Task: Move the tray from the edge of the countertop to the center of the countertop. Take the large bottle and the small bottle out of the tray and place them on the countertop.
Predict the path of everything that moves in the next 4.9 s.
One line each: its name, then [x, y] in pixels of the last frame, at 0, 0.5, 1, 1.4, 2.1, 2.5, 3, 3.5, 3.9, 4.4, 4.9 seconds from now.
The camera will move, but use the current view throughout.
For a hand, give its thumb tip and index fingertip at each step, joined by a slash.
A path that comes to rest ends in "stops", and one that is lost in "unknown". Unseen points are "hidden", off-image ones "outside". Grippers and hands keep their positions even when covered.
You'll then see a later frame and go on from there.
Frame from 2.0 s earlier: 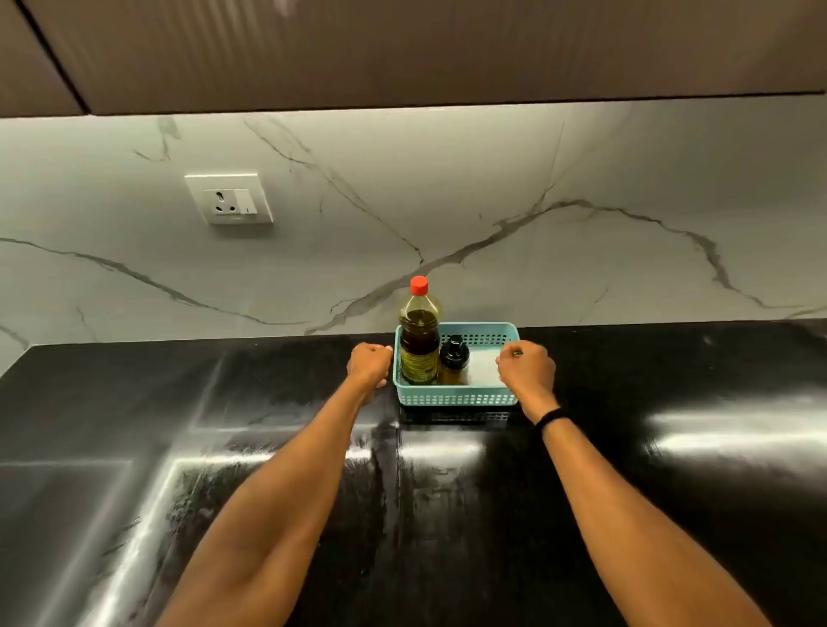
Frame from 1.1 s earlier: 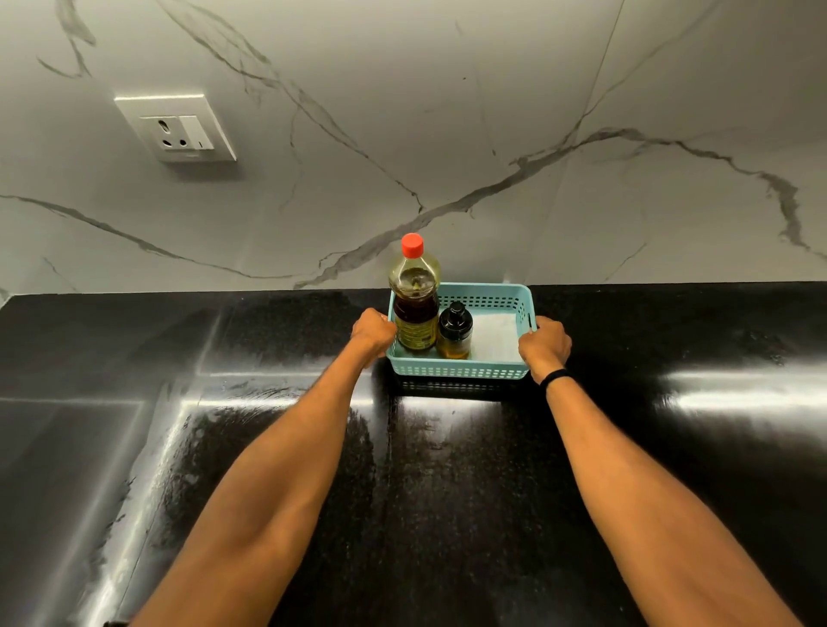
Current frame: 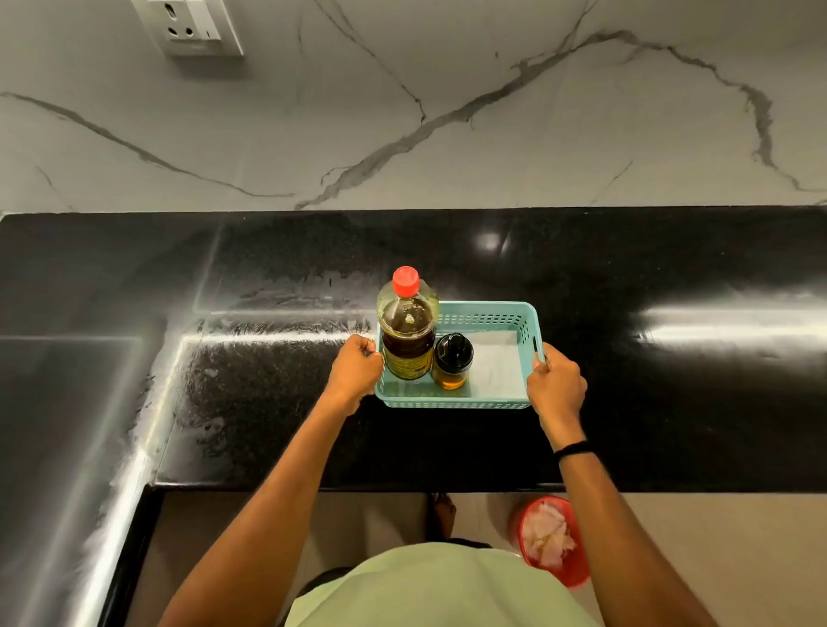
turquoise plastic tray: [459, 356] [460, 392] [460, 396] stops
large oil bottle with yellow label: [407, 334] [406, 371] [406, 374] [406, 374] [411, 367] [378, 339] [197, 352] [169, 355] [173, 357] stops
small glass oil bottle: [451, 366] [451, 403] stops
red bottle cap: [406, 279] [404, 324] [402, 331] [402, 331] [423, 339] [372, 306] [169, 302] [120, 314] [122, 316] [100, 317] [100, 317]
black bottle cap: [454, 349] [454, 390] stops
left hand: [375, 355]/[373, 354] [371, 391]/[370, 394] [377, 395]/[365, 382] [395, 398]/[371, 331] [382, 379]/[389, 338] [328, 359]/[331, 298] [149, 372]/[145, 339] [129, 378]/[124, 327] [136, 379]/[126, 325] [133, 387]/[53, 331] [409, 407]/[406, 346]
right hand: [542, 361]/[532, 349] [546, 403]/[537, 388] [538, 403]/[547, 384] [440, 385]/[461, 326] [419, 397]/[408, 330] [372, 392]/[368, 295] [186, 370]/[173, 297] [156, 371]/[143, 308] [162, 376]/[152, 309] [225, 358]/[250, 302] [457, 417]/[495, 362]

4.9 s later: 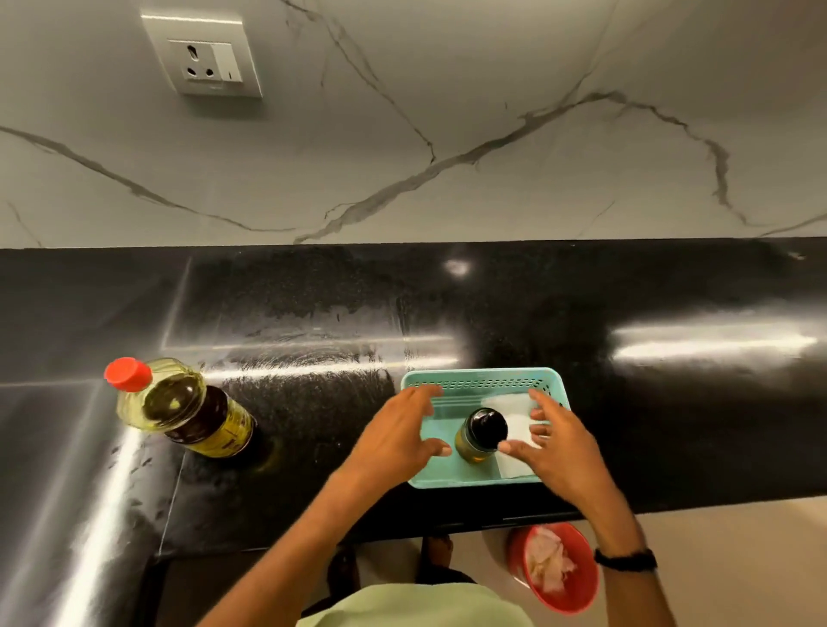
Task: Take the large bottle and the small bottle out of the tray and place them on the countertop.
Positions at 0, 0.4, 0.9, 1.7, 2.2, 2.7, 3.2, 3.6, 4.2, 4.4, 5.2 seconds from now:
small glass oil bottle: [477, 438] [482, 439] [487, 438] [389, 389] [329, 413] [320, 420] [324, 425] [314, 425] stops
black bottle cap: [487, 427] [486, 429] [497, 432] [398, 379] [332, 404] [325, 410] [324, 410] [317, 404] [312, 413] [317, 406] [315, 400]
left hand: [454, 445]/[443, 383] [482, 455]/[472, 404] [490, 451]/[475, 418] [395, 414]/[377, 366] [339, 428]/[317, 388] [326, 435]/[310, 397] [326, 449]/[297, 397] [331, 433]/[308, 399] [332, 436]/[306, 400] stops
right hand: [499, 452]/[526, 393] [488, 474]/[483, 413] [493, 468]/[479, 419] [404, 425]/[383, 370] [341, 438]/[324, 396] [331, 444]/[316, 404] [337, 445]/[340, 373] [291, 431]/[322, 386] [309, 433]/[298, 403] [297, 432]/[311, 386] [309, 429]/[288, 393]

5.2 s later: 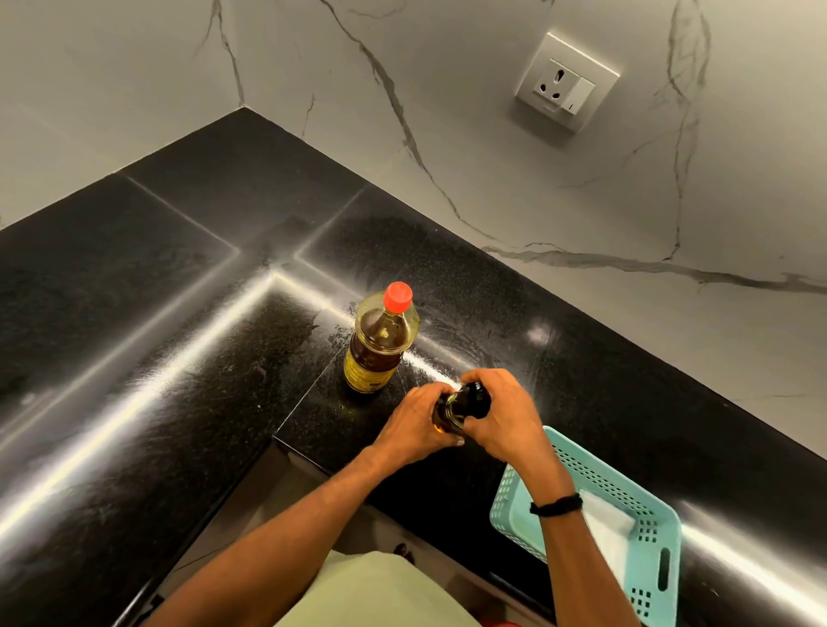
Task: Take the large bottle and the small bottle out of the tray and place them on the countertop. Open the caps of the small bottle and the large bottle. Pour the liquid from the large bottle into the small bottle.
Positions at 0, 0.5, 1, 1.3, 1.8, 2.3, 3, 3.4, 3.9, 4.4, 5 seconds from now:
red bottle cap: [398, 296] [398, 296] [398, 296] [398, 296] [403, 290] [401, 288] [393, 415] [379, 437] [385, 440] stops
black bottle cap: [472, 399] [446, 473] [434, 478] stops
left hand: [463, 441]/[454, 391] [397, 425]/[394, 389] [377, 425]/[370, 396] [386, 383]/[334, 338] [409, 352]/[373, 311] [408, 352]/[370, 309] [410, 356]/[375, 311] [411, 354]/[383, 305] [417, 359]/[395, 309] [409, 378]/[402, 325] [402, 400]/[410, 348]
right hand: [464, 423]/[462, 381] [428, 479]/[451, 450] [415, 479]/[448, 449] [420, 355]/[444, 336] [383, 288]/[408, 291] [387, 302]/[387, 267] [388, 416]/[382, 400] [386, 443]/[382, 433] [475, 426]/[484, 421] [442, 436]/[483, 404] [441, 432]/[471, 403]

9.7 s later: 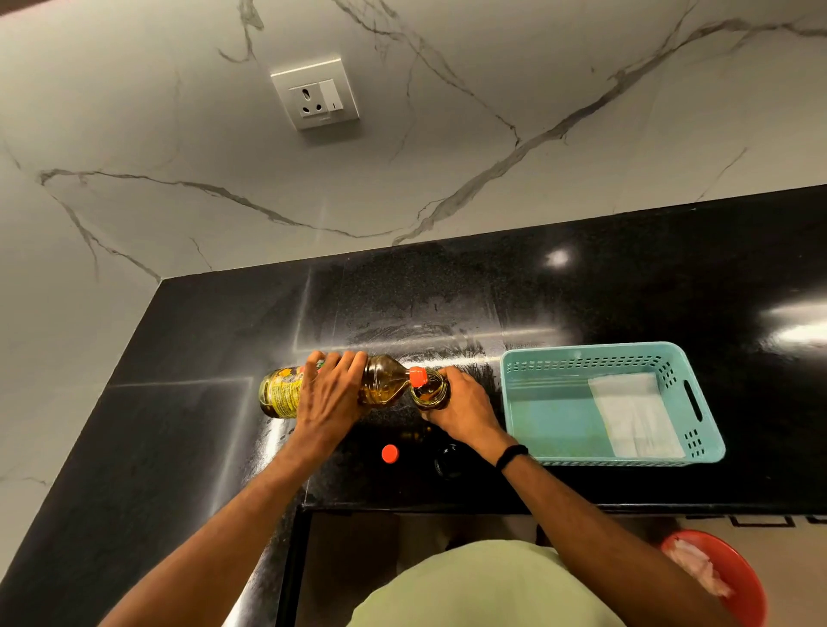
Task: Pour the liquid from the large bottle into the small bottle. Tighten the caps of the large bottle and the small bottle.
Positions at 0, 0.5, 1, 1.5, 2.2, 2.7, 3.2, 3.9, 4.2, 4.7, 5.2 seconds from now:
large oil bottle with yellow label: [336, 387] [336, 386] [336, 387] [336, 387] [339, 389] [348, 389] [352, 388] [354, 384] [346, 384] [333, 395] [326, 399]
left hand: [366, 415]/[357, 366] [365, 416]/[358, 366] [370, 417]/[359, 367] [368, 416]/[359, 366] [376, 415]/[361, 366] [382, 408]/[364, 362] [383, 409]/[363, 362] [381, 402]/[357, 358] [370, 392]/[337, 357] [354, 389]/[310, 365] [341, 406]/[293, 367]
right hand: [421, 415]/[437, 378] [421, 415]/[437, 378] [421, 416]/[436, 379] [420, 415]/[435, 380] [420, 416]/[437, 380] [421, 416]/[435, 379] [421, 417]/[436, 379] [437, 402]/[446, 379] [402, 426]/[408, 408] [383, 465]/[385, 435] [373, 453]/[375, 445]

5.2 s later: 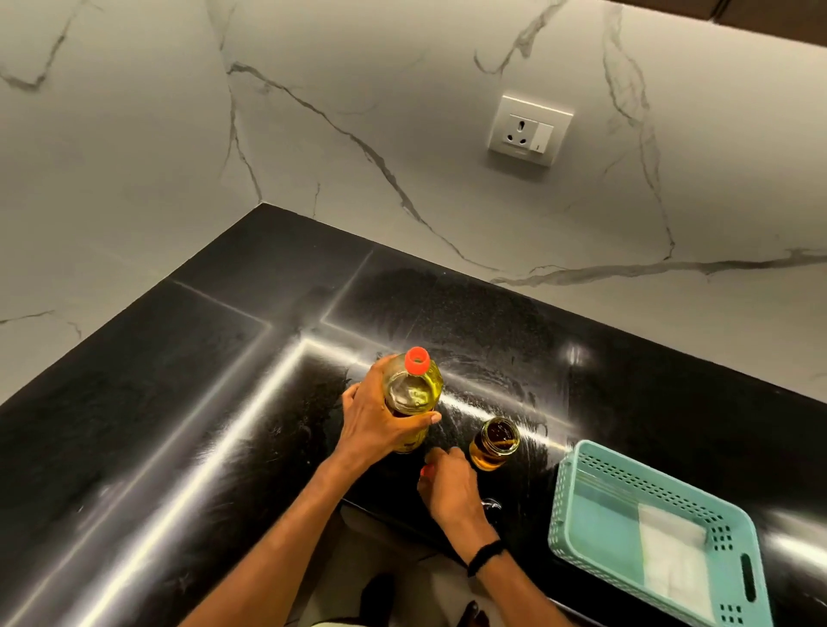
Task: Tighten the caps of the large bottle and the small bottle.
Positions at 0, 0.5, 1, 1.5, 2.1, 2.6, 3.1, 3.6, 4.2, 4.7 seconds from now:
red bottle cap: [425, 473] [433, 346] [422, 356] stops
black bottle cap: [488, 507] [488, 507] [488, 507] [488, 507] [488, 507] [483, 507] [478, 507] [528, 439] [493, 433] [495, 429]
left hand: [439, 417]/[402, 357] [435, 412]/[405, 362] [433, 413]/[400, 361] [432, 412]/[399, 361] [428, 417]/[405, 364] [412, 449]/[377, 414] [464, 480]/[459, 448] [501, 482]/[478, 416] [500, 461]/[489, 417] [502, 462]/[489, 414]
right hand: [425, 472]/[426, 463] [423, 362]/[413, 332] [424, 366]/[402, 342] [411, 357]/[412, 342] [404, 352]/[417, 359] [469, 492]/[493, 466] [478, 532]/[477, 485] [520, 466]/[511, 419] [494, 453]/[482, 416] [492, 450]/[500, 417]

